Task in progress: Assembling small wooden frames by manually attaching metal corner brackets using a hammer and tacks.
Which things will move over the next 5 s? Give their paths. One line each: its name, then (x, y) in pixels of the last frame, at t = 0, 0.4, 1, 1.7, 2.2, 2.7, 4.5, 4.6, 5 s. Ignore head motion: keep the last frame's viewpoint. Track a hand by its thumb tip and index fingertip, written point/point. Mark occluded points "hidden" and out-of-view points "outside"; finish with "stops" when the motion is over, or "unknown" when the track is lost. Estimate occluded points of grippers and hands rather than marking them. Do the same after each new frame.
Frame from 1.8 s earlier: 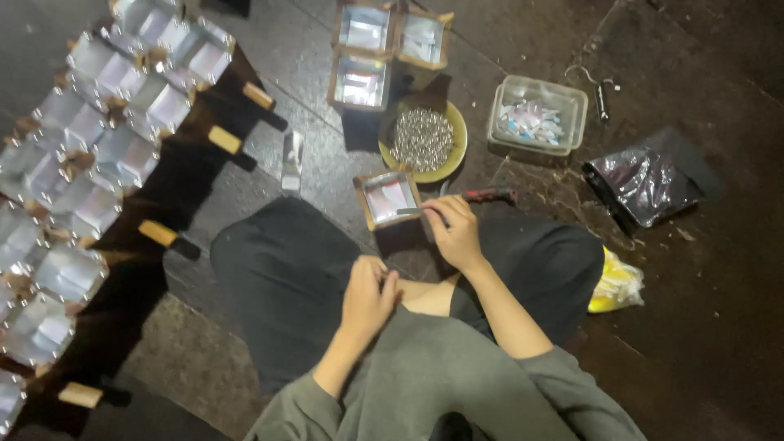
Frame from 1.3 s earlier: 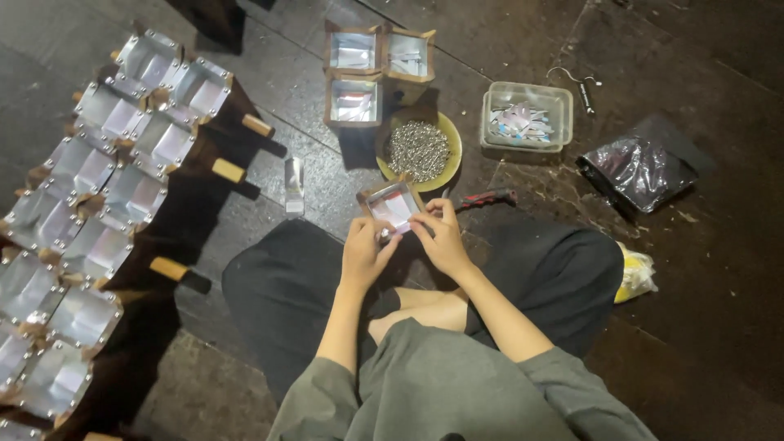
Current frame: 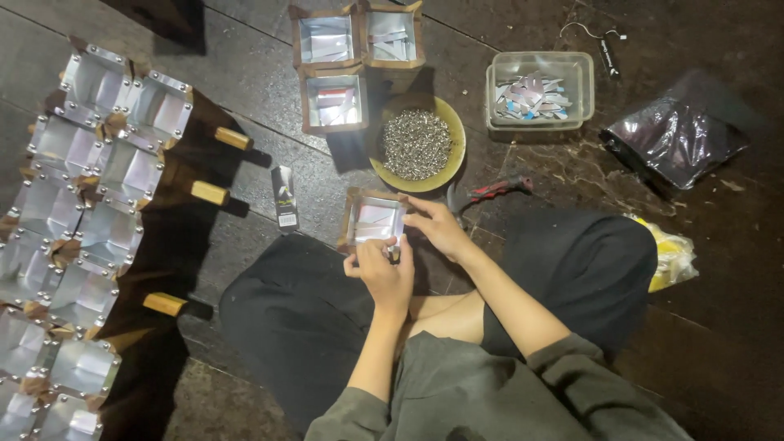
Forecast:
square wooden box with metal lining: (375, 222) (377, 221) (371, 241) (355, 273) (351, 272) (348, 267) (396, 221) stops
thin metal strip: (399, 222) (402, 219) (392, 258) (365, 299) (365, 294) (362, 280) (420, 222) stops
left hand: (402, 235)/(394, 251) (404, 234)/(395, 252) (403, 244)/(394, 256) (401, 259)/(391, 270) (400, 256)/(390, 266) (399, 255)/(388, 259) unknown
right hand: (396, 218)/(397, 197) (399, 221)/(398, 193) (609, 234)/(623, 219) (743, 341)/(738, 331) (720, 362)/(722, 358) (782, 276)/(773, 282) outside/(641, 410) (639, 430)/(622, 401) (525, 322)/(515, 291)

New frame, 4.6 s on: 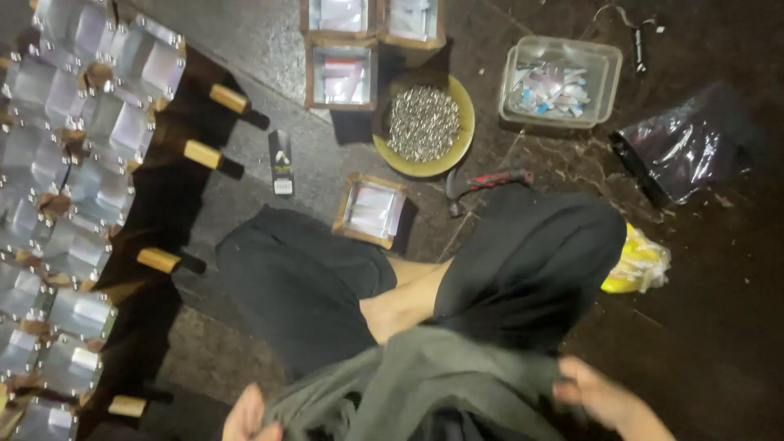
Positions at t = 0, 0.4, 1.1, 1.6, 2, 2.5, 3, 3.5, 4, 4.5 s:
square wooden box with metal lining: (371, 209) (371, 209) (361, 200) (346, 186) (351, 182) (352, 184) (355, 184) (358, 189) (352, 191) (347, 190)
thin metal strip: (394, 214) (394, 214) (383, 202) (371, 193) (373, 187) (376, 189) stops
left hand: (284, 412)/(260, 399) (330, 282)/(319, 279) (347, 177)/(330, 162) (367, 194)/(348, 190) (382, 182)/(352, 185) (378, 183)/(350, 180) (376, 184)/(350, 182) (348, 171)/(364, 173) (369, 171)/(370, 167) (375, 171)/(377, 164)
right hand: (556, 384)/(549, 359) (477, 291)/(473, 263) (388, 185)/(400, 181) (383, 190)/(390, 193) (386, 190)/(391, 182) (388, 191)/(388, 180) (386, 192)/(388, 185) (386, 193)/(389, 186) (384, 190)/(386, 183) (394, 187)/(393, 178)

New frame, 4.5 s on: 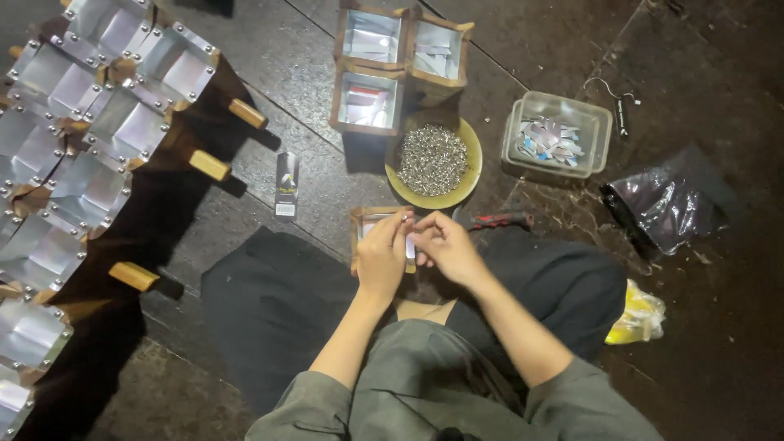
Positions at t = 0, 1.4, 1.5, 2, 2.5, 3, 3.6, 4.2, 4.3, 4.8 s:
square wooden box with metal lining: (382, 238) (376, 228) (379, 230) (382, 228) (390, 229) (395, 228) (386, 222) (383, 220) (384, 219) (385, 213)
claw hammer with red and black handle: (491, 222) (484, 238) (496, 249) (484, 246) (465, 282) (462, 281) stops
thin metal strip: (410, 243) (407, 231) (409, 234) (413, 234) (409, 233) (406, 226) (402, 219) (400, 217) (400, 216) (400, 210)
left hand: (408, 221)/(410, 214) (405, 214)/(412, 209) (407, 215)/(414, 210) (410, 212)/(415, 207) (409, 221)/(395, 184) (395, 214)/(393, 190) (401, 208)/(397, 185) (398, 204)/(393, 183) (399, 204)/(394, 182) (396, 197)/(389, 175)
right hand: (419, 237)/(417, 229) (467, 252)/(471, 247) (472, 258)/(477, 254) (452, 250)/(461, 246) (457, 267)/(457, 271) (406, 218)/(401, 195) (439, 158)/(433, 144) (433, 143)/(434, 133) (436, 144)/(435, 132) (404, 182)/(399, 176)

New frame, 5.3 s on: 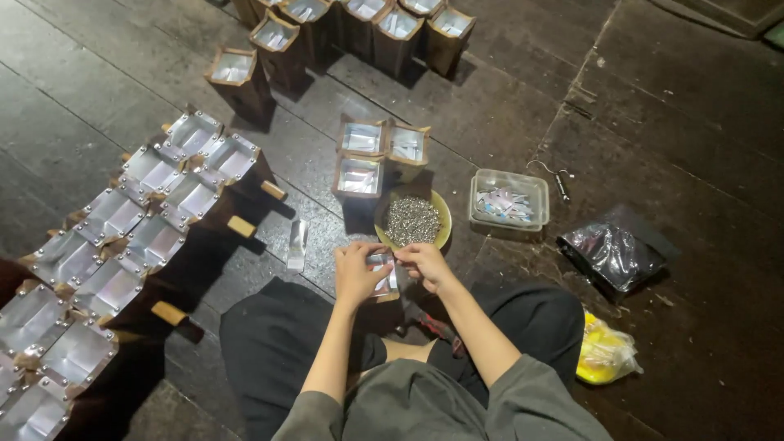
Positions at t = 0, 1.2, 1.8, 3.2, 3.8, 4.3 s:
square wooden box with metal lining: (376, 274) (377, 276) (378, 277) (386, 288) (377, 290) (386, 302)
claw hammer with red and black handle: (435, 327) (433, 328) (428, 272) (438, 334) hidden hidden
left hand: (393, 270)/(384, 250) (393, 271)/(384, 252) (395, 275)/(386, 252) (392, 266)/(390, 265) (415, 308)/(411, 277) (367, 314)/(343, 312)
right hand: (397, 254)/(398, 254) (426, 332)/(443, 331) (435, 296)/(435, 268) (429, 334)/(443, 342) (418, 291)/(420, 266) (386, 317)/(397, 317)

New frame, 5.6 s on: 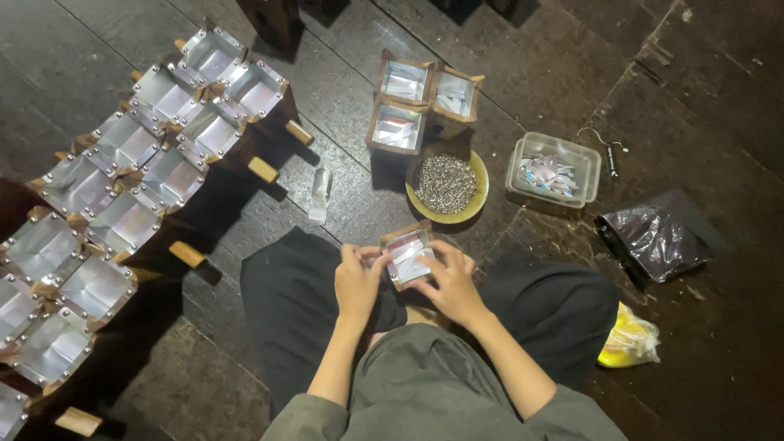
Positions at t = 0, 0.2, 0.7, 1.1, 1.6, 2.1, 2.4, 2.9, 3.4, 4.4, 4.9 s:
claw hammer with red and black handle: hidden (459, 302) (473, 289) (499, 269) (422, 289) (459, 280) (482, 285) (455, 298) stops
left hand: (390, 255)/(364, 259) (357, 251)/(362, 253) (380, 249)/(381, 250) (381, 247)/(386, 249) (381, 250)/(391, 253) (384, 248)/(391, 250) (393, 251)/(379, 233) (382, 241)/(389, 251) (389, 262)/(362, 250) (398, 264)/(373, 253) (400, 266)/(373, 254)
right hand: (412, 281)/(421, 261) (456, 272)/(464, 266) (468, 306)/(476, 301) (498, 297)/(501, 269) (428, 310)/(422, 277) (460, 305)/(464, 275) (482, 293)/(482, 288) (466, 259)/(474, 257) (465, 212)/(469, 212) (398, 252)/(398, 252) (411, 250)/(408, 253)

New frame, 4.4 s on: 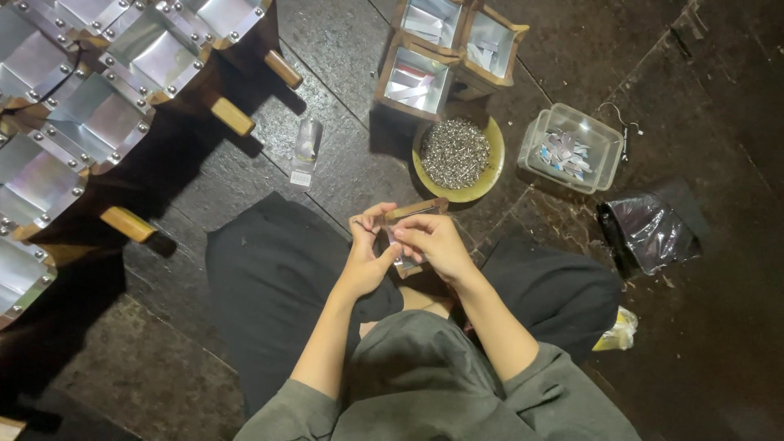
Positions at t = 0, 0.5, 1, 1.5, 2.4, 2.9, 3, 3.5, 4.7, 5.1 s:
square wooden box with metal lining: (414, 236) (415, 239) (421, 242) (421, 241) (419, 245) (410, 232) (411, 230) (414, 236) (426, 222) (429, 222)
claw hammer with red and black handle: (458, 287) (458, 287) (463, 285) (525, 311) (487, 291) (466, 285) (455, 288) (471, 314) stops
left hand: (400, 247)/(372, 233) (402, 248)/(372, 233) (409, 264)/(375, 241) (422, 277)/(378, 221) (426, 283)/(382, 244) (421, 266)/(371, 237) (422, 266)/(370, 237) (423, 278)/(377, 238) (427, 260)/(404, 268) (429, 259)/(406, 266)
right hand: (401, 232)/(398, 230) (418, 232)/(412, 234) (459, 304)/(469, 291) (493, 321)/(507, 296) (475, 304)/(491, 277) (470, 302)/(469, 288) (463, 301)/(459, 297) (432, 230)/(426, 221) (452, 252)/(449, 253) (441, 252)/(443, 248)

